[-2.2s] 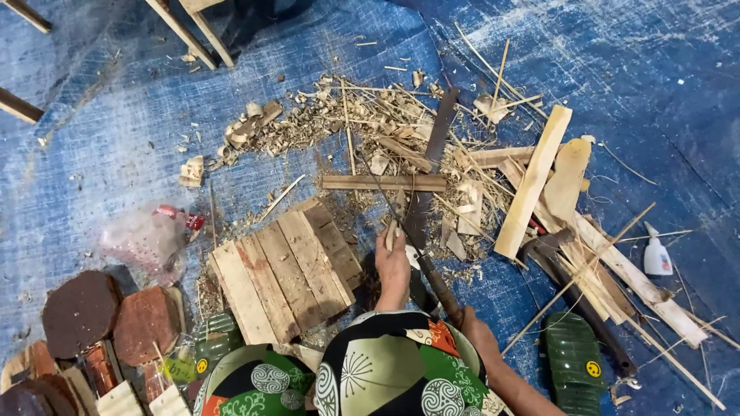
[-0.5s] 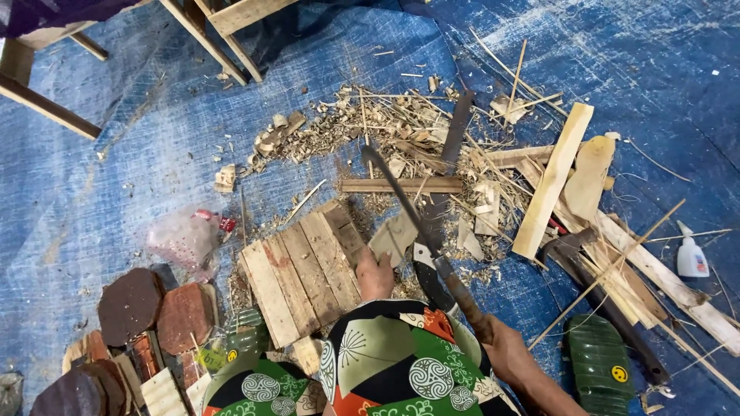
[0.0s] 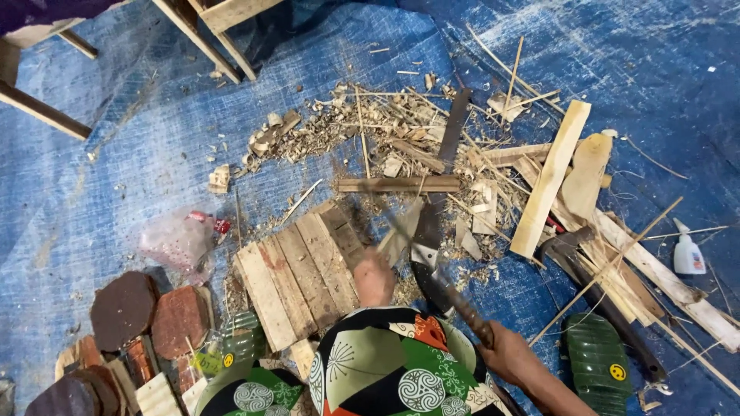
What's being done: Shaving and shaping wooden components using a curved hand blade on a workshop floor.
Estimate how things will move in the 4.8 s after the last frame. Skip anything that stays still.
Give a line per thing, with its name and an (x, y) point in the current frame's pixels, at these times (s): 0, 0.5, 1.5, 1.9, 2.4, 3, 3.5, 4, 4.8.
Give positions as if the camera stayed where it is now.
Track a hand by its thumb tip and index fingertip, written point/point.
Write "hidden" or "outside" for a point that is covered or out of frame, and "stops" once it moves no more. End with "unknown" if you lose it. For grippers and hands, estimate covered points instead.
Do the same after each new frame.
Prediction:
curved billhook blade with wooden handle: (437, 278) (434, 279) (444, 278) (438, 268) (454, 154) (288, 158) (226, 231) (269, 263) (216, 323)
pale notched wooden workpiece: (399, 235) (398, 237) (389, 242) (386, 241) (286, 264) (183, 346) (201, 341) (217, 322) (250, 303)
left hand: (380, 261)/(373, 257) (379, 255)/(374, 251) (378, 259)/(367, 252) (376, 259)/(366, 255) (208, 284)/(209, 267) (68, 356)/(88, 341) (92, 324)/(89, 304) (122, 295)/(121, 277) (175, 256)/(179, 241)
right hand: (480, 349)/(486, 346) (469, 357)/(472, 349) (482, 350)/(483, 349) (471, 343)/(482, 345) (456, 283)/(462, 265) (299, 215)/(296, 196) (236, 271)/(222, 218) (307, 294)/(276, 266) (255, 355)/(215, 298)

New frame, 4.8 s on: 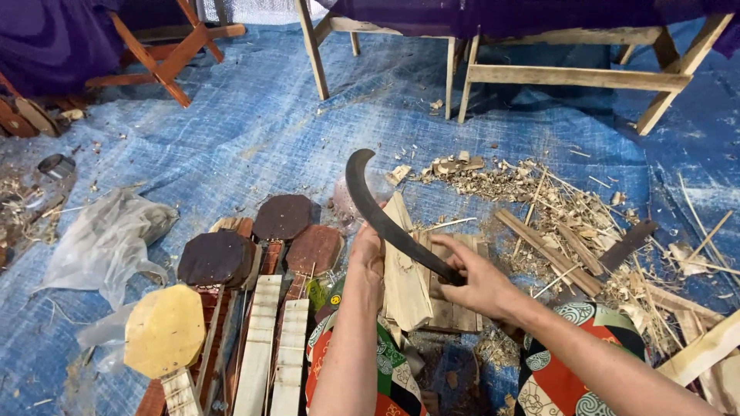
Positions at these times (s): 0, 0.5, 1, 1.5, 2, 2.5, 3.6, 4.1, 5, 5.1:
curved billhook blade with wooden handle: (425, 257) (416, 259) (405, 264) (413, 256) (413, 256) (411, 259) (417, 244) (420, 249) (579, 90) (552, 161)
pale notched wooden workpiece: (404, 268) (395, 271) (393, 259) (407, 271) (405, 276) (398, 273) (407, 268) (410, 265) (430, 223) (423, 216)
left hand: (384, 205)/(387, 198) (380, 205)/(385, 198) (388, 201)/(392, 196) (376, 211)/(378, 206) (362, 236)/(359, 227) (381, 211)/(379, 207) (371, 233)/(365, 228) (364, 216)/(354, 213) (395, 222)/(384, 211) (395, 222)/(382, 207)
right hand: (439, 293)/(431, 241) (423, 284)/(413, 233) (424, 288)/(414, 235) (426, 274)/(409, 241) (440, 275)/(415, 233) (429, 279)/(412, 233) (434, 270)/(420, 232) (429, 283)/(422, 259) (550, 107)/(546, 102) (544, 174)/(555, 148)

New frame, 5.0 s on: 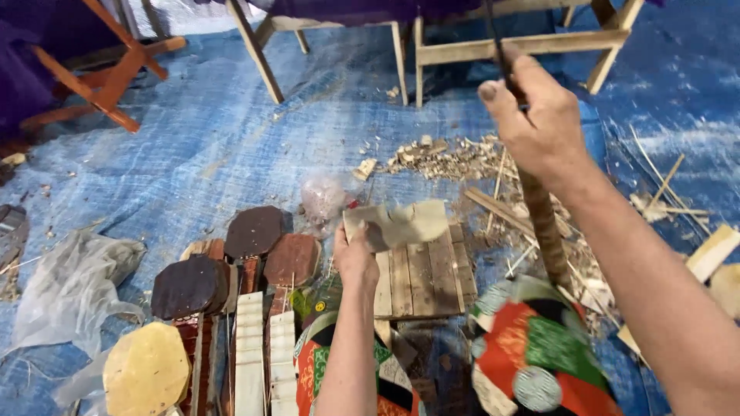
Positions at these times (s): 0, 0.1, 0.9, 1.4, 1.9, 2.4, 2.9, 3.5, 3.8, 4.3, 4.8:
curved billhook blade with wooden handle: (509, 81) (497, 151) (502, 278) (472, 275) (472, 273) (469, 279) (470, 270) (478, 277) (474, 288) (514, 285) (460, 257)
pale notched wooden workpiece: (397, 224) (389, 218) (431, 234) (443, 237) (441, 236) (451, 237) (448, 236) (439, 242) (431, 252) (372, 244) (358, 268)
left hand: (361, 229)/(350, 218) (362, 228)/(347, 215) (415, 267)/(404, 246) (413, 271)/(416, 253) (409, 267)/(414, 260) (423, 261)/(422, 262) (421, 265)/(422, 260) (404, 268)/(406, 261) (399, 282)/(406, 278) (374, 270)/(365, 278) (361, 282)/(354, 290)
right hand: (485, 101)/(481, 96) (492, 165)/(499, 139) (519, 314)/(513, 297) (489, 307)/(487, 280) (492, 297)/(485, 274) (487, 293)/(481, 288) (483, 286)/(480, 270) (493, 303)/(485, 283) (490, 311)/(484, 293) (523, 319)/(521, 302) (464, 289)/(462, 285)

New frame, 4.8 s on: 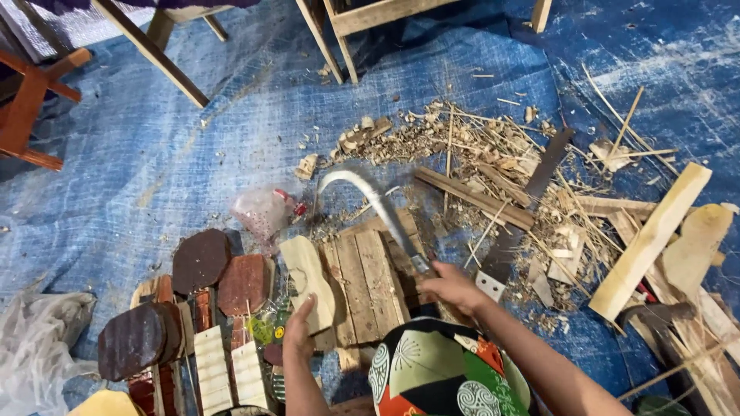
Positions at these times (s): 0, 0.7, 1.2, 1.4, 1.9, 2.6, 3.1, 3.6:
curved billhook blade with wooden handle: (413, 252) (412, 233) (492, 263) (543, 296) (531, 335) (536, 313) (617, 281) (594, 280)
pale notched wooden workpiece: (309, 281) (332, 257) (366, 232) (456, 277) (466, 278) (457, 266) (444, 264) (532, 295)
left hand: (313, 297)/(313, 303) (339, 276)/(320, 289) (368, 276)/(361, 278) (435, 304)/(423, 288) (451, 277)/(448, 268) (449, 265)/(435, 256) (411, 268)/(404, 268) (472, 321)/(472, 309)
right hand: (421, 288)/(420, 281) (417, 265)/(419, 260) (492, 298)/(501, 300) (536, 328)/(550, 324) (544, 370)/(545, 345) (541, 329)/(548, 305) (593, 317)/(608, 308) (603, 302)/(611, 297)

